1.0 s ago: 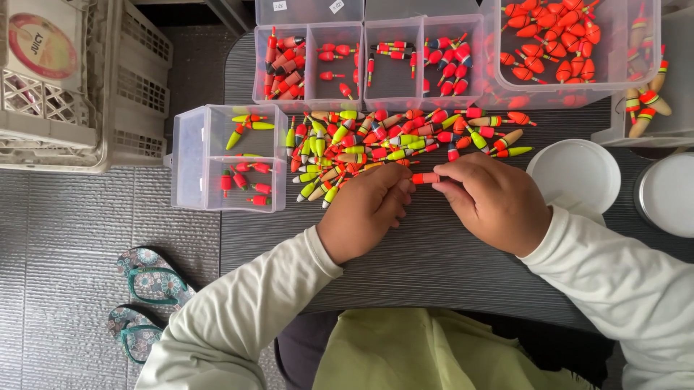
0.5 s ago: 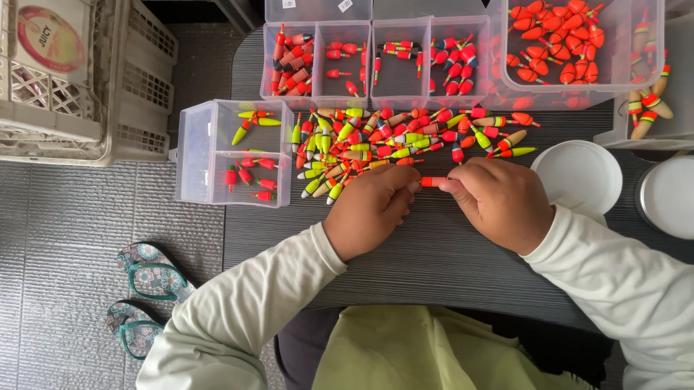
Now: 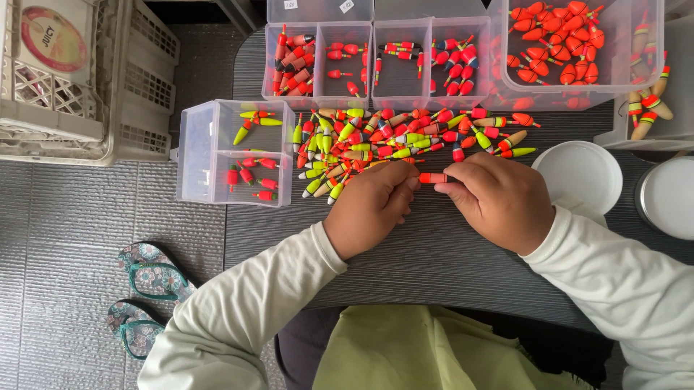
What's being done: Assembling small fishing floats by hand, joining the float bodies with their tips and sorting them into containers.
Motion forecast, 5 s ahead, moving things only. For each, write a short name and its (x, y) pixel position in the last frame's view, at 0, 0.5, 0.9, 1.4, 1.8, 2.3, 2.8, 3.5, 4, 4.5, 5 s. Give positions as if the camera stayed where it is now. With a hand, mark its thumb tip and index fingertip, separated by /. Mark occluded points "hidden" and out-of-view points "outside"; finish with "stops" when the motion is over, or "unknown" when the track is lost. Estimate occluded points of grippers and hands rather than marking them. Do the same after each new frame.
orange and salmon cylindrical fishing float: (432, 178) (432, 178) (435, 183) (433, 181) (433, 182) (433, 185) (432, 183) (433, 188) (360, 137) (278, 71) (278, 71)
left hand: (410, 183)/(418, 184) (412, 183)/(419, 184) (414, 184)/(420, 185) (412, 182)/(418, 184) (412, 183)/(418, 182) (413, 183)/(418, 184) (411, 183)/(418, 185) (414, 184)/(419, 185) (347, 147)/(351, 141) (338, 143)/(335, 119) (398, 175)/(395, 170)
right hand: (442, 188)/(449, 171) (437, 194)/(446, 172) (441, 190)/(450, 173) (440, 191)/(447, 171) (438, 193)/(450, 175) (438, 196)/(454, 181) (437, 196)/(451, 180) (439, 197)/(459, 189) (441, 200)/(444, 173) (432, 189)/(427, 161) (427, 189)/(432, 173)

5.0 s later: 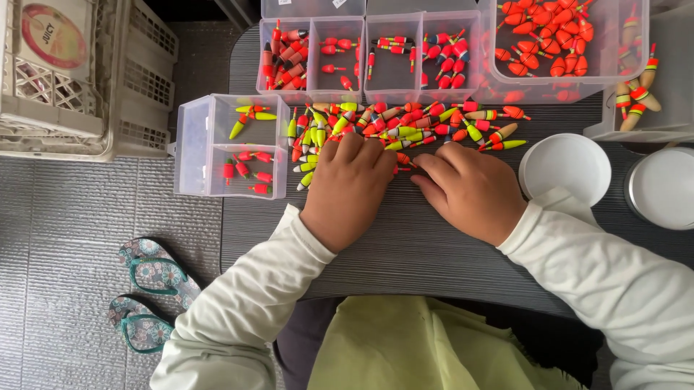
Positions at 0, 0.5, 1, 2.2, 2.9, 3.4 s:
small red fishing float: (393, 169) (410, 176) (415, 180) stops
left hand: (388, 167)/(385, 162) (412, 180)/(407, 165) (417, 187)/(410, 169) stops
right hand: (417, 180)/(421, 164) (428, 182)/(424, 175) (433, 183)/(428, 183) stops

